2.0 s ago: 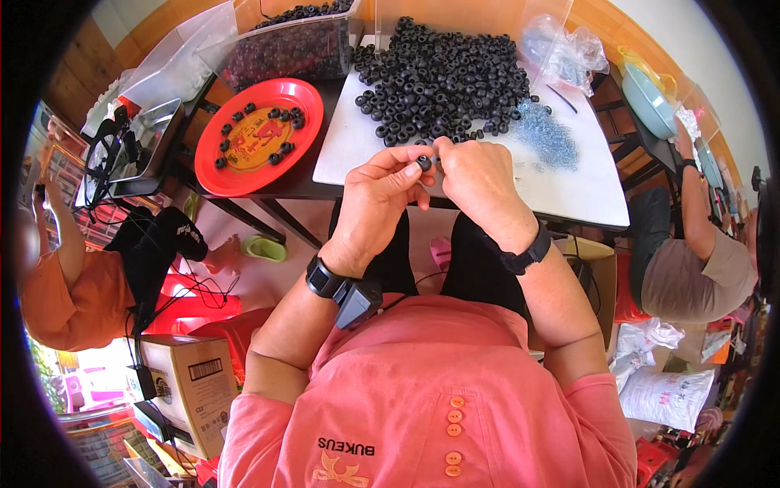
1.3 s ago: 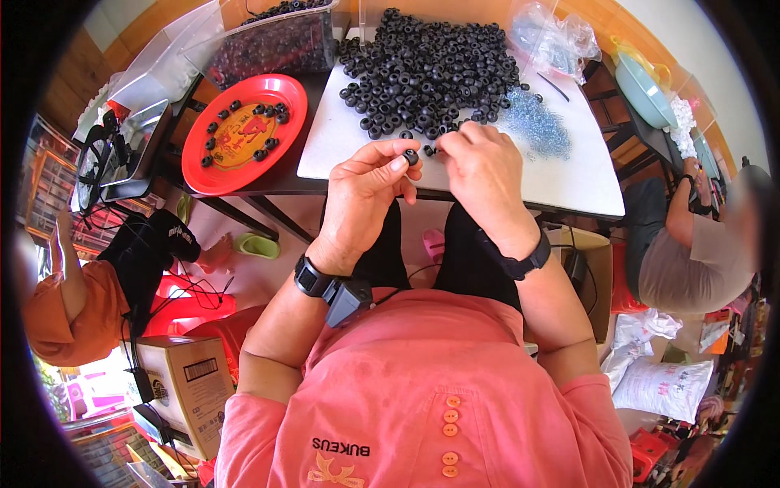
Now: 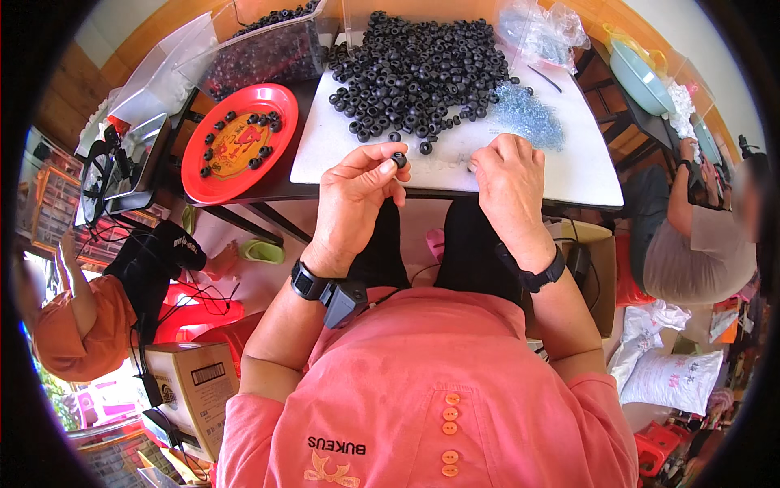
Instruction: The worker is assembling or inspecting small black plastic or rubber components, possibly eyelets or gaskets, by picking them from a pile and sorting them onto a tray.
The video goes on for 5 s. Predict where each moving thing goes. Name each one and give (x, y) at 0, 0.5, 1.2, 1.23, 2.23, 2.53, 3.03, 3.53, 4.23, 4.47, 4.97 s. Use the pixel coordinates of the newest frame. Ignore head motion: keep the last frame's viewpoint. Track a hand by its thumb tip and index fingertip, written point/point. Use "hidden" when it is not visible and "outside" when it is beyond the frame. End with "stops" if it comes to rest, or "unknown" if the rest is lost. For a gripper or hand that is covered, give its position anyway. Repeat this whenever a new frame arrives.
black plastic bead: (399, 159) (441, 155) (438, 147) (438, 146) (443, 155) (444, 157) (442, 162) (440, 160) (440, 162) stops
left hand: (390, 159)/(402, 146) (432, 154)/(443, 145) (429, 152)/(441, 146) (430, 150)/(441, 144) (435, 155)/(443, 147) (438, 158)/(443, 151) (437, 161)/(441, 155) (434, 159)/(438, 152) (434, 160)/(437, 156) (437, 164)/(440, 158) (440, 166)/(442, 164)
right hand: (479, 165)/(481, 164) (478, 171)/(477, 164) (464, 139)/(464, 136) (469, 139)/(468, 136) (469, 151)/(477, 145) (451, 145)/(461, 140) (450, 155)/(459, 158) (456, 159)/(455, 149) (451, 159)/(459, 159) stops

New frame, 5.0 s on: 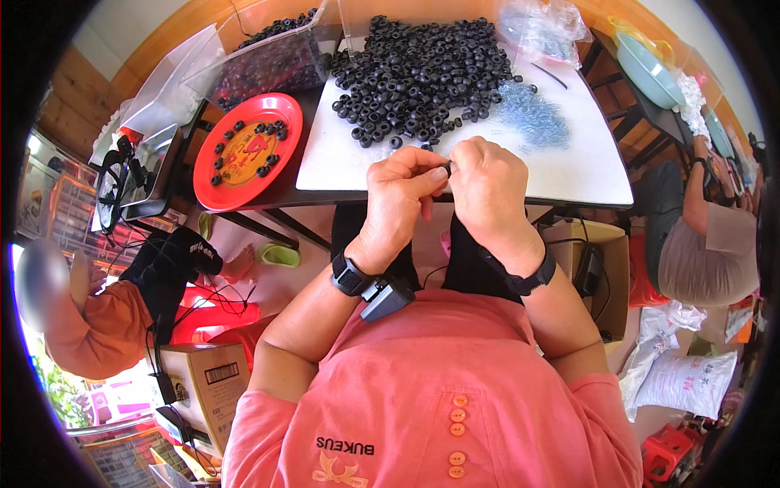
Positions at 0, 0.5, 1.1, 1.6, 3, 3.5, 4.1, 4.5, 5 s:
black plastic bead: (447, 168) (446, 168) (456, 169) (467, 169) hidden hidden hidden hidden hidden
small clear plastic insert: hidden hidden hidden hidden (510, 158) (509, 161) (469, 147) stops
left hand: (442, 170)/(444, 167) (438, 167)/(443, 162) (447, 172)/(452, 170) (457, 174)/(458, 183) (450, 166)/(452, 162) (450, 171)/(454, 167) (461, 148)/(464, 151) (407, 148)/(409, 143) (427, 155)/(419, 147)
right hand: (455, 167)/(460, 165) (452, 176)/(458, 172) (457, 179)/(470, 165) (458, 178)/(476, 169) (511, 157)/(515, 152) (512, 158)/(516, 153) (476, 146)/(473, 137) (474, 149)/(477, 144) (475, 152)/(480, 148)

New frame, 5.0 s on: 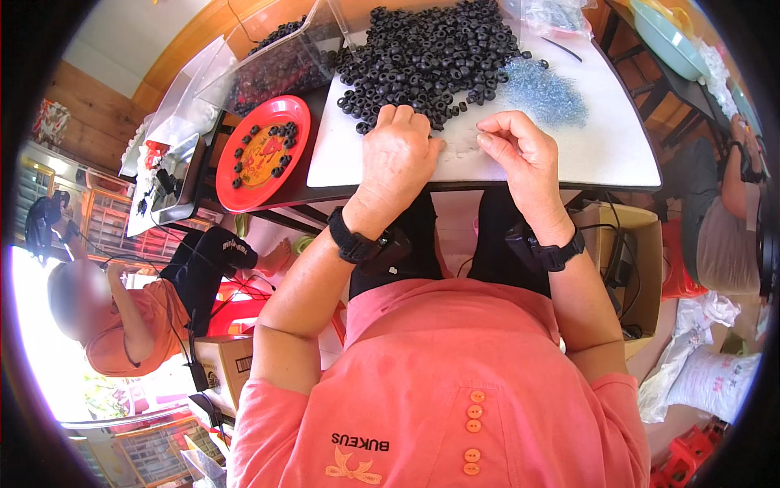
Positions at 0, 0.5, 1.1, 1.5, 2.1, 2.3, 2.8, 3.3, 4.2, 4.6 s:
black plastic bead: hidden hidden (439, 157) (433, 160) (400, 133) (403, 135) (405, 139) (400, 141) (402, 147) (439, 141)
small clear plastic insert: (480, 133) (478, 135) (456, 150) hidden hidden hidden hidden hidden hidden hidden
left hand: (435, 143)/(426, 135) (425, 147)/(420, 142) (430, 157)/(441, 148) (427, 158)/(438, 155) (392, 136)/(401, 127) (395, 138)/(403, 127) (398, 143)/(407, 133) (394, 144)/(402, 133) (399, 149)/(405, 138) (431, 140)/(441, 128)
right hand: (481, 136)/(486, 131) (480, 140)/(485, 134) (466, 148)/(469, 143) (436, 169)/(435, 156) (453, 122)/(448, 119) (453, 123)/(453, 119) (479, 142)/(482, 136) (506, 152)/(496, 149) stops

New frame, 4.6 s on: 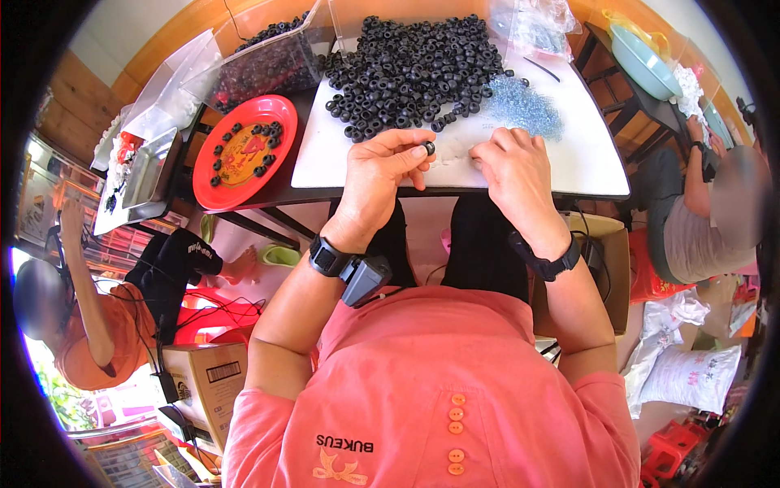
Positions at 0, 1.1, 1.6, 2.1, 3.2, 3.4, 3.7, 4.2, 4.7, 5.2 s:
left hand: (420, 146)/(429, 135) (423, 152)/(433, 140) (422, 151)/(433, 140) (423, 152)/(433, 141) (422, 151)/(429, 144) (422, 151)/(430, 143) (421, 148)/(430, 142) (422, 149)/(429, 144) (425, 153)/(429, 146) (429, 160)/(432, 150)
right hand: (488, 161)/(482, 160) (473, 165)/(474, 159) (469, 154)/(466, 145) (468, 149)/(467, 148) (449, 141)/(449, 131) (443, 140)/(441, 132) (439, 139)/(435, 132) (434, 144)/(431, 134) (438, 147)/(435, 142) (441, 153)/(447, 152)

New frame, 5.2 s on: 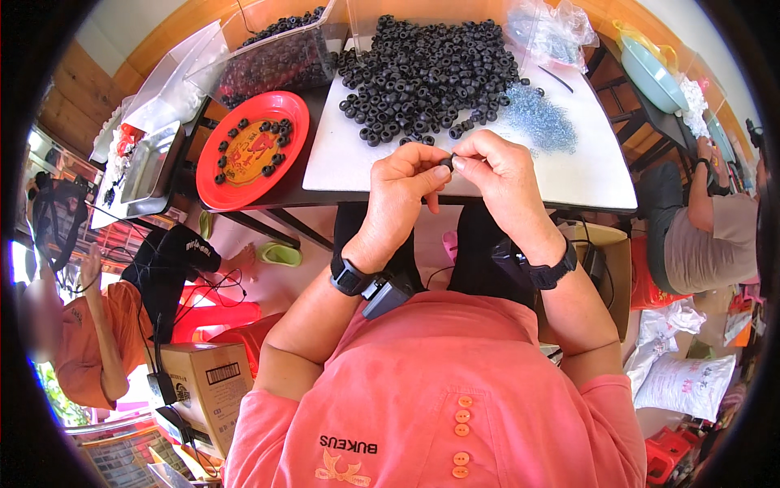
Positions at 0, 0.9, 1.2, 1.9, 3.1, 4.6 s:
left hand: (445, 168)/(448, 157) (450, 177)/(452, 164) (447, 172)/(449, 161) (439, 158)/(446, 153) (430, 161)/(430, 163) (395, 200)/(382, 175)
right hand: (458, 161)/(464, 161) (468, 163)/(470, 162) (461, 167)/(464, 160) (445, 173)/(454, 162) (465, 172)/(467, 148) (470, 165)/(472, 155)

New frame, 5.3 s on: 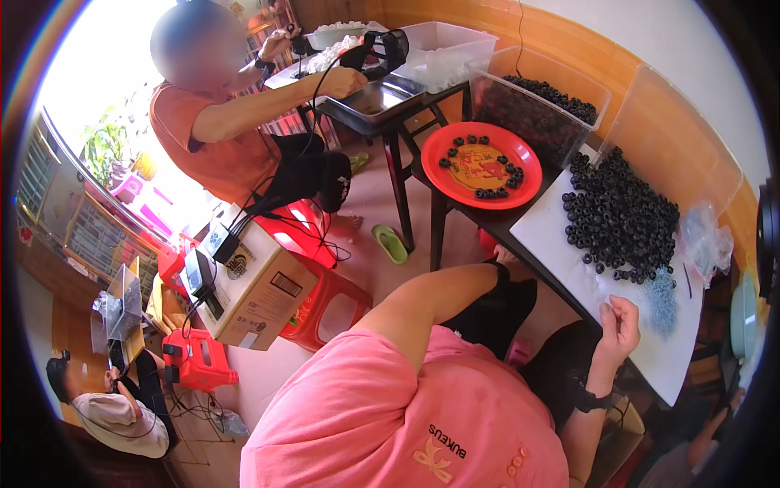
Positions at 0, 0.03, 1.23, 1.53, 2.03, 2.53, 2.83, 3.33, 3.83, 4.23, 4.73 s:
left hand: (532, 263)/(533, 246) (529, 260)/(529, 243) (521, 277)/(520, 240) (502, 266)/(492, 231) (467, 245)/(458, 231) (469, 254)/(452, 236) (480, 256)/(464, 235) (467, 255)/(457, 241) (474, 262)/(453, 241) (495, 266)/(475, 244) (482, 256)/(469, 244)
right hand: (602, 302)/(608, 297) (600, 300)/(606, 295) (600, 299)/(605, 295) (600, 300)/(605, 295) (594, 298)/(600, 293) (601, 307)/(605, 302) (598, 312)/(605, 307) (592, 316)/(600, 310) (595, 309)/(601, 306) (602, 310)/(606, 303) (605, 307)/(609, 300)

